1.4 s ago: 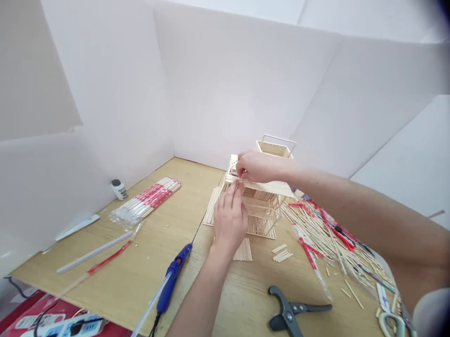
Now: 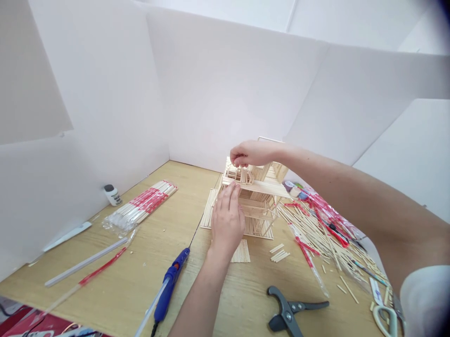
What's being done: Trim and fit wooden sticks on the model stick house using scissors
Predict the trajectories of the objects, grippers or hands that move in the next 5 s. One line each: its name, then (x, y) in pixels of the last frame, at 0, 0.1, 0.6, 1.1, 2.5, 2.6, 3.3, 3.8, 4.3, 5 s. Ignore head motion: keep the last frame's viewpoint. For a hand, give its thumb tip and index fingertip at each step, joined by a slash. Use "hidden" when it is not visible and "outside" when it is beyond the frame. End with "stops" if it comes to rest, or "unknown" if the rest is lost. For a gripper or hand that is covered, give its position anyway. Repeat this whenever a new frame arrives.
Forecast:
right hand: (238, 163)/(234, 168) (238, 160)/(234, 164) (242, 168)/(236, 175) (237, 180)/(240, 182) (251, 179)/(251, 183) (251, 180)/(252, 184) (249, 180)/(251, 185) (252, 176)/(250, 179) (244, 178)/(240, 181) (247, 178)/(247, 181)

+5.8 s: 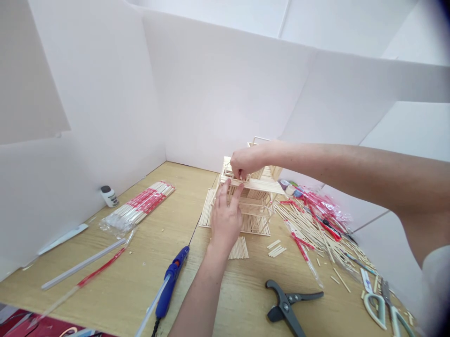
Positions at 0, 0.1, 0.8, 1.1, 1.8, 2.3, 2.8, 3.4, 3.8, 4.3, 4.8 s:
short wooden stick: hidden hidden (242, 170) (243, 164) (255, 250) (259, 262) stops
left hand: (234, 205)/(242, 185) (234, 205)/(242, 184) (233, 205)/(242, 184) (233, 205)/(243, 184) (233, 204)/(242, 184) (233, 204)/(242, 185) (233, 204)/(242, 185) (233, 204)/(242, 185) (232, 196)/(236, 177) (237, 187)/(239, 178) (236, 184)/(238, 179)
right hand: (243, 176)/(239, 182) (242, 176)/(239, 182) (236, 164)/(235, 168) (237, 153)/(237, 156) (263, 257)/(260, 262) (244, 171)/(240, 176) (245, 174)/(242, 180) (244, 175)/(242, 180) (243, 178)/(239, 179) (240, 176)/(244, 178) (241, 177)/(245, 180)

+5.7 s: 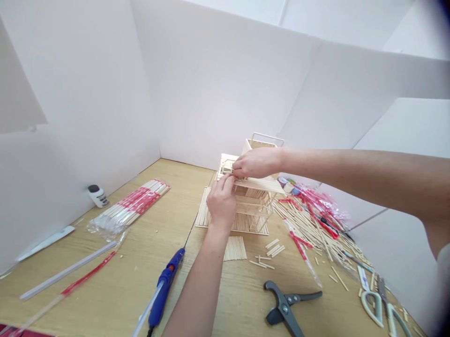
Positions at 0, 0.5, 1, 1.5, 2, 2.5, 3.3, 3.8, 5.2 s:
short wooden stick: hidden hidden hidden hidden hidden (236, 170) (260, 260) (259, 280) (259, 280)
right hand: (240, 174)/(243, 179) (239, 161)/(238, 166) (241, 168)/(238, 175) (239, 156)/(233, 160) (242, 171)/(240, 176) (243, 176)/(241, 175) (265, 263)/(261, 266) (251, 184)/(249, 187) (242, 176)/(238, 181)

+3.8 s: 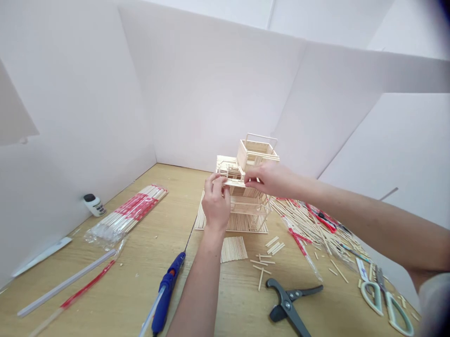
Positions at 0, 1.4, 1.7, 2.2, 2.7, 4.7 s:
white-handled scissors: (384, 293) (384, 293) (384, 293) (384, 293) (384, 293) (319, 208)
right hand: (247, 184)/(246, 187) (238, 176)/(234, 182) (238, 177)/(234, 183) (235, 177)/(234, 183) (278, 208)/(274, 210) (320, 219)/(319, 215)

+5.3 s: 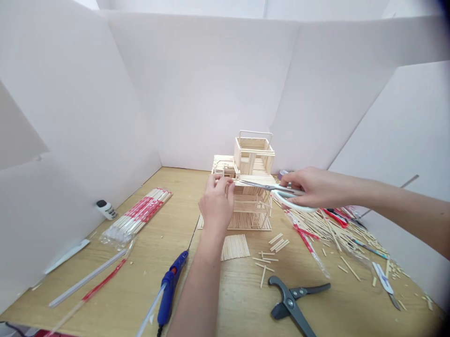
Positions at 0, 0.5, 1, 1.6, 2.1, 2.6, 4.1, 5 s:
white-handled scissors: (278, 190) (297, 198) (297, 196) (270, 187) (262, 187) (263, 188) (259, 187) (260, 182)
thin wooden stick piece: (233, 181) (235, 180) (235, 180) (259, 256) (227, 180) stops
left hand: (232, 184)/(232, 183) (232, 182)/(234, 183) (233, 178)/(233, 183) (256, 256)/(259, 259) (223, 179)/(225, 179) (225, 178)/(227, 181) (225, 183)/(228, 182) (225, 184)/(227, 183)
right hand: (282, 202)/(285, 199) (305, 210)/(306, 208) (304, 210)/(308, 208) (275, 198)/(281, 194) (269, 197)/(277, 194) (267, 195)/(276, 194) (265, 194)/(274, 193) (269, 188)/(273, 180)

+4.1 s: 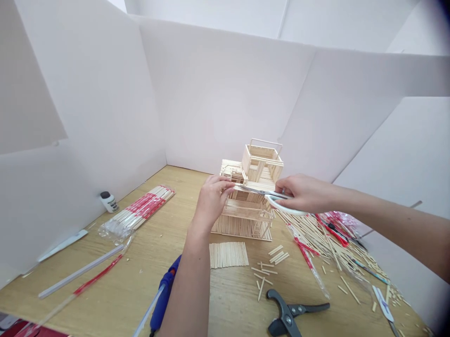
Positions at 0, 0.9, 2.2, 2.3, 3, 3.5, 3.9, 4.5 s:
white-handled scissors: (269, 195) (270, 190) (340, 225) (343, 229) (341, 239) (317, 229) (317, 230) (310, 220)
thin wooden stick piece: (236, 184) (235, 186) (246, 178) (247, 180) (245, 183) (241, 180) (235, 181) (232, 180)
left hand: (234, 188)/(237, 187) (233, 188)/(235, 188) (237, 183)/(240, 188) (238, 183)/(240, 188) (235, 184)/(236, 190) (238, 183)/(238, 186) (233, 183)/(233, 185) (230, 182)/(226, 185)
right hand: (274, 203)/(282, 203) (277, 197)/(281, 189) (361, 240)/(366, 236) (365, 245)/(370, 239) (367, 256)/(372, 252) (335, 242)/(339, 232) (334, 243)/(338, 235) (323, 232)/(325, 223)

